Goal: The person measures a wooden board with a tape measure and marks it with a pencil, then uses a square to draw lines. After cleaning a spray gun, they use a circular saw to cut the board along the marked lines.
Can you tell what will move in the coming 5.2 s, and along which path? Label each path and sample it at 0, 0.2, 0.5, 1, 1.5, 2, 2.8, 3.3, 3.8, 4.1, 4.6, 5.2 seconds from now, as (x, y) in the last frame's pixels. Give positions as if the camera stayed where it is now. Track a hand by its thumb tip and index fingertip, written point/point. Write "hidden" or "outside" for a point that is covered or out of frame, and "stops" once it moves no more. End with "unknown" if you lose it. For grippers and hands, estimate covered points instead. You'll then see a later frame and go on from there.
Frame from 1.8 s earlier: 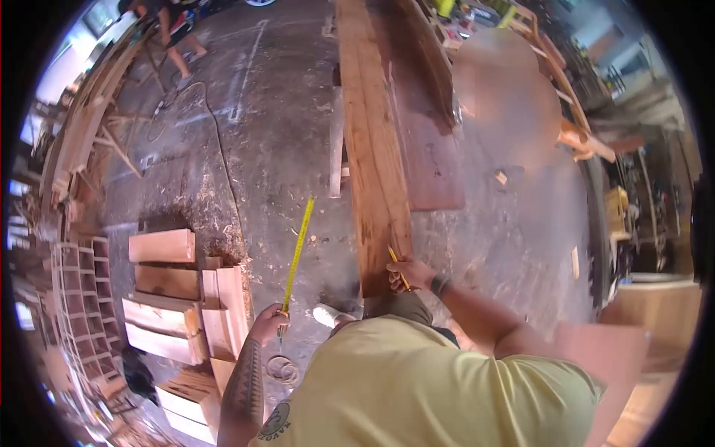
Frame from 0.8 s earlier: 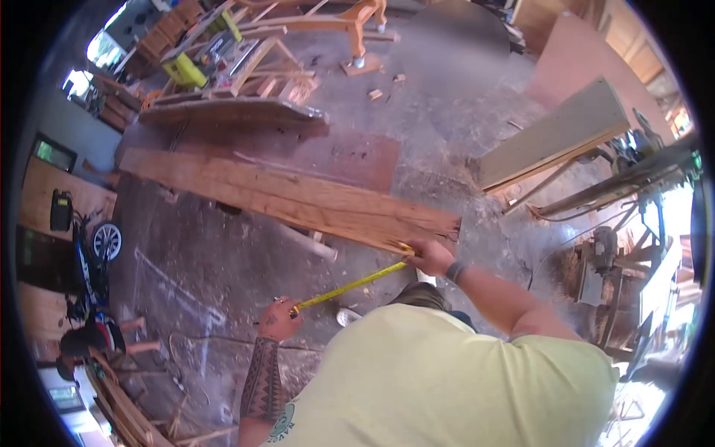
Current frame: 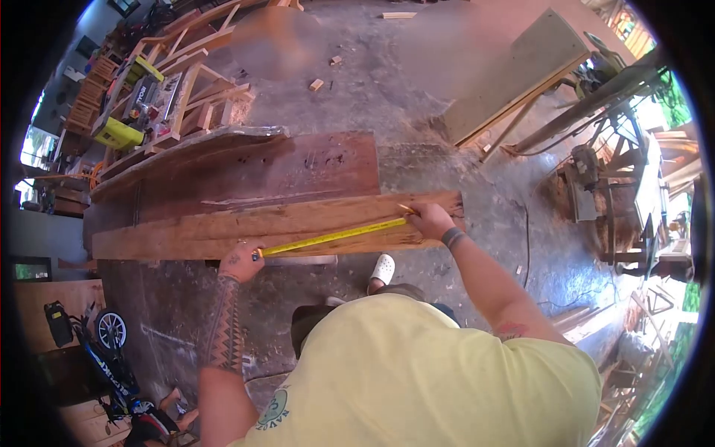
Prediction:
yellow tape measure: (256, 255) (222, 244) (191, 237) (167, 237) (168, 236) (169, 233) (168, 235) (176, 236) (179, 237) (159, 241) (146, 240) (143, 241)
yellow pencil: (409, 210) (413, 206) (418, 206) (419, 206) (351, 206) (284, 208) (247, 225) (200, 230) (200, 229) (203, 228) (200, 225) (156, 231)
left hand: (261, 259)/(262, 246) (229, 250)/(229, 240) (200, 239)/(198, 236) (175, 235)/(172, 235) (183, 237)/(177, 231) (177, 236)/(169, 231) (178, 235)/(173, 227) (177, 231)/(178, 227) (175, 230)/(178, 230) (162, 238)/(160, 233) (145, 238)/(145, 232) (145, 237)/(146, 233)
right hand: (408, 216)/(409, 210) (412, 212)/(413, 205) (411, 213)/(416, 207) (412, 214)/(420, 211) (354, 217)/(355, 206) (277, 231)/(278, 216) (256, 230)/(259, 224) (198, 235)/(208, 234) (193, 235)/(206, 232) (196, 235)/(209, 232) (195, 233)/(206, 230) (155, 222)/(155, 230)

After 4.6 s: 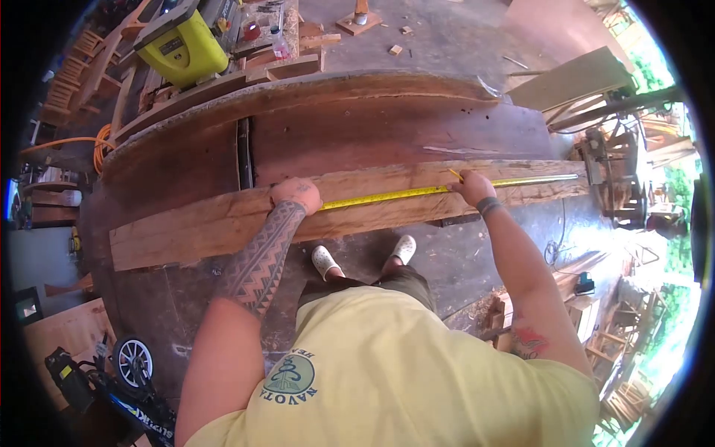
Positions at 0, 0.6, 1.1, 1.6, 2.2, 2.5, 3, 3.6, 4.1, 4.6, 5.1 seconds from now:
yellow tape measure: (311, 206) (312, 207) (269, 212) (252, 218) (252, 219) (254, 218) (254, 218) (254, 217) (256, 249) (277, 345) (324, 324)
yellow pencil: (457, 174) (370, 183) (372, 188) (369, 186) (301, 203) (307, 214) (309, 216) (308, 218) (364, 252) (432, 235) (350, 272)
left hand: (318, 201)/(302, 193) (319, 199)/(304, 194) (277, 208)/(263, 193) (258, 217)/(242, 207) (255, 218)/(242, 205) (254, 216)/(242, 207) (256, 216)/(243, 207) (255, 216)/(244, 208) (259, 250)/(245, 240) (289, 330)/(292, 330) (329, 309)/(319, 294)
right hand: (450, 184)/(462, 181) (377, 169)/(363, 183) (372, 176)/(362, 189) (360, 178)/(357, 185) (287, 213)/(285, 197) (287, 220)/(294, 218) (290, 219)/(298, 216) (290, 218)/(299, 216) (369, 223)/(348, 235) (450, 209)/(435, 215) (345, 242)/(332, 259)

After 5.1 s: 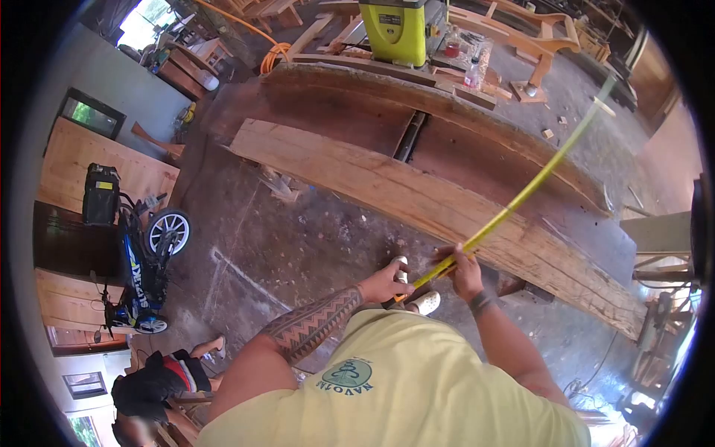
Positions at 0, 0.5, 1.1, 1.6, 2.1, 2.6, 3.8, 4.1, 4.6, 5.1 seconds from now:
yellow tape measure: (397, 298) (442, 306) (452, 327) (422, 261) (447, 244) (462, 239) stops
yellow pencil: (447, 269) (459, 278) (450, 310) (422, 249) (449, 232) (457, 219) stops
left hand: (412, 288)/(408, 273) (438, 286)/(431, 294) (471, 199)/(478, 205) (275, 160)/(282, 165) (289, 157)/(297, 167) (350, 198)/(350, 187) (375, 225)/(382, 203) (375, 226)/(381, 203) (372, 220)/(376, 187) unknown
right hand: (459, 244)/(440, 251) (446, 272)/(435, 281) (457, 305)/(446, 312) (414, 254)/(416, 264) (439, 236)/(447, 251) (451, 223)/(466, 228) stops

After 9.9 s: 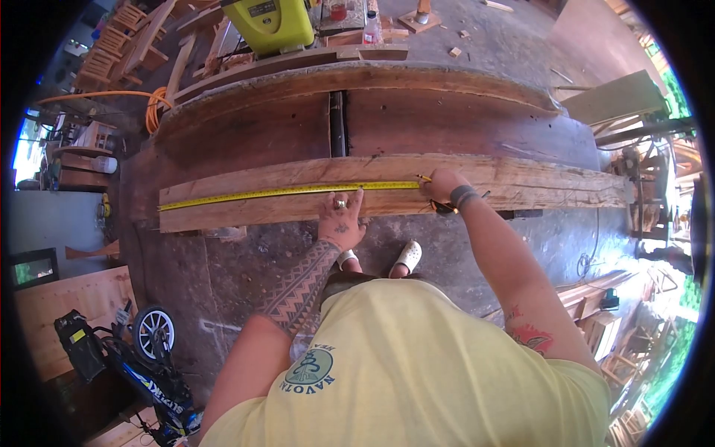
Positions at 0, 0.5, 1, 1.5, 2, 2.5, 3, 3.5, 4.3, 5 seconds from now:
yellow tape measure: (441, 203) (442, 204) (442, 203) (442, 203) (442, 202) (453, 201) (454, 206) (439, 241) (398, 262) (396, 186)
yellow pencil: (425, 178) (425, 178) (425, 177) (424, 177) (424, 178) (422, 177) (422, 178) (420, 216) (398, 234) (375, 172)
left hand: (362, 228)/(359, 189) (362, 227)/(358, 191) (364, 226)/(358, 190) (364, 228)/(358, 190) (363, 229)/(358, 190) (364, 231)/(357, 190) (364, 234)/(358, 190) (356, 243)/(348, 231) (233, 188)/(243, 195) (313, 172)/(317, 173)
right hand: (422, 184)/(437, 189) (421, 184)/(437, 189) (422, 183)/(437, 189) (421, 183)/(437, 188) (421, 183)/(437, 187) (429, 187)/(433, 185) (425, 188)/(433, 188) (412, 226)/(422, 234) (395, 266)/(390, 242) (383, 194)/(374, 163)

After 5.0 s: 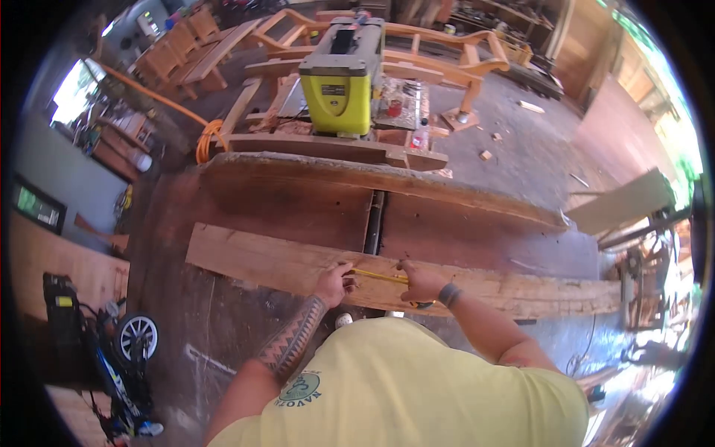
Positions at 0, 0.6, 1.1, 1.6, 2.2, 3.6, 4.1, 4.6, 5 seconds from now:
yellow tape measure: (419, 297) (445, 240) (434, 242) hidden hidden hidden hidden hidden hidden
yellow pencil: (401, 277) (432, 223) (353, 244) hidden hidden hidden hidden hidden hidden
left hand: (348, 264)/(351, 266) (322, 340)/(318, 341) (301, 375)/(301, 372) (236, 381)/(240, 378) (168, 355)/(174, 356) (127, 187)/(129, 191) (141, 145)/(141, 150) (168, 95)/(168, 99) (185, 72)/(185, 75)
right hand: (403, 297)/(402, 268) (434, 229)/(435, 216) (343, 231)/(352, 235) (221, 337)/(228, 333) (151, 289)/(156, 288) (157, 157)/(165, 161) (170, 125)/(173, 133) (195, 94)/(198, 100) (222, 64)/(226, 65)

